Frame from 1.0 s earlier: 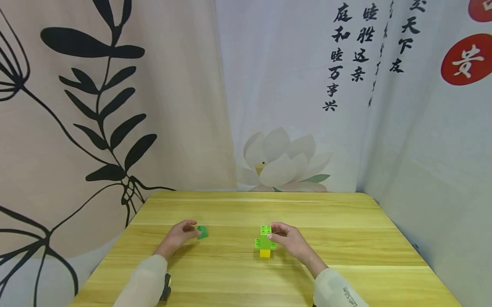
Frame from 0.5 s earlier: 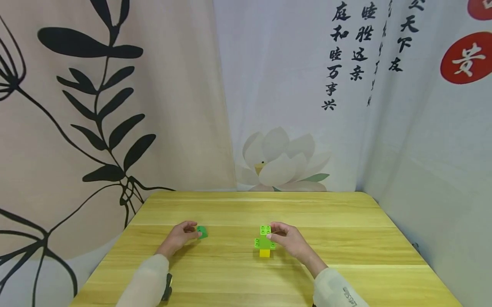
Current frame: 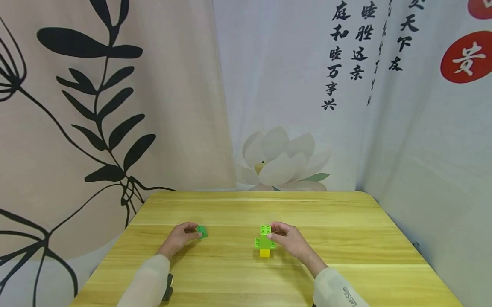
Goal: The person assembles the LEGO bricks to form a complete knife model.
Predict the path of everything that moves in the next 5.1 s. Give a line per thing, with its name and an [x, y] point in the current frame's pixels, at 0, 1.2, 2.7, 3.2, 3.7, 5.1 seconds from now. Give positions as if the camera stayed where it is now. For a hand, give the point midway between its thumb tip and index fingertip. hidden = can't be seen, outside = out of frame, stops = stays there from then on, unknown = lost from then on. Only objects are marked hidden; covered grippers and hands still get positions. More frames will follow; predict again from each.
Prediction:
dark green sloped LEGO brick: [202, 232] [214, 220] [254, 217] [261, 221] [264, 224] [265, 225]
left hand: [196, 230] [208, 218] [248, 216] [256, 220] [258, 223] [259, 224]

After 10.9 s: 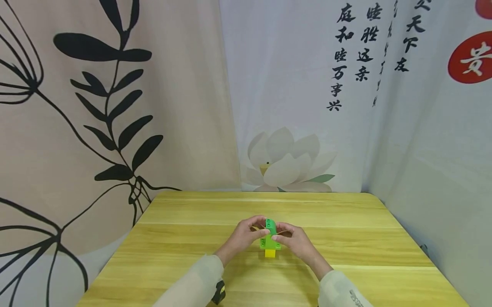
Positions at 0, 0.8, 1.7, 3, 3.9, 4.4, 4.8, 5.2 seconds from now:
left hand: [265, 226] [265, 227] [265, 230] [264, 229] [259, 239] [259, 244] stops
right hand: [267, 231] [268, 229] [269, 229] [268, 227] [269, 227] [269, 226] [269, 223] [270, 221]

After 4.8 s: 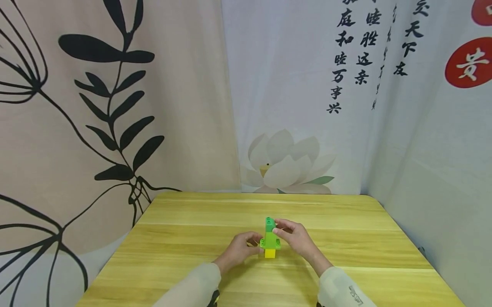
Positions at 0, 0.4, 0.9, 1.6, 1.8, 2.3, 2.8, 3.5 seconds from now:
right hand: [269, 224] [270, 222] [270, 222] [271, 224] [272, 224] [272, 228] [270, 230] [269, 235]

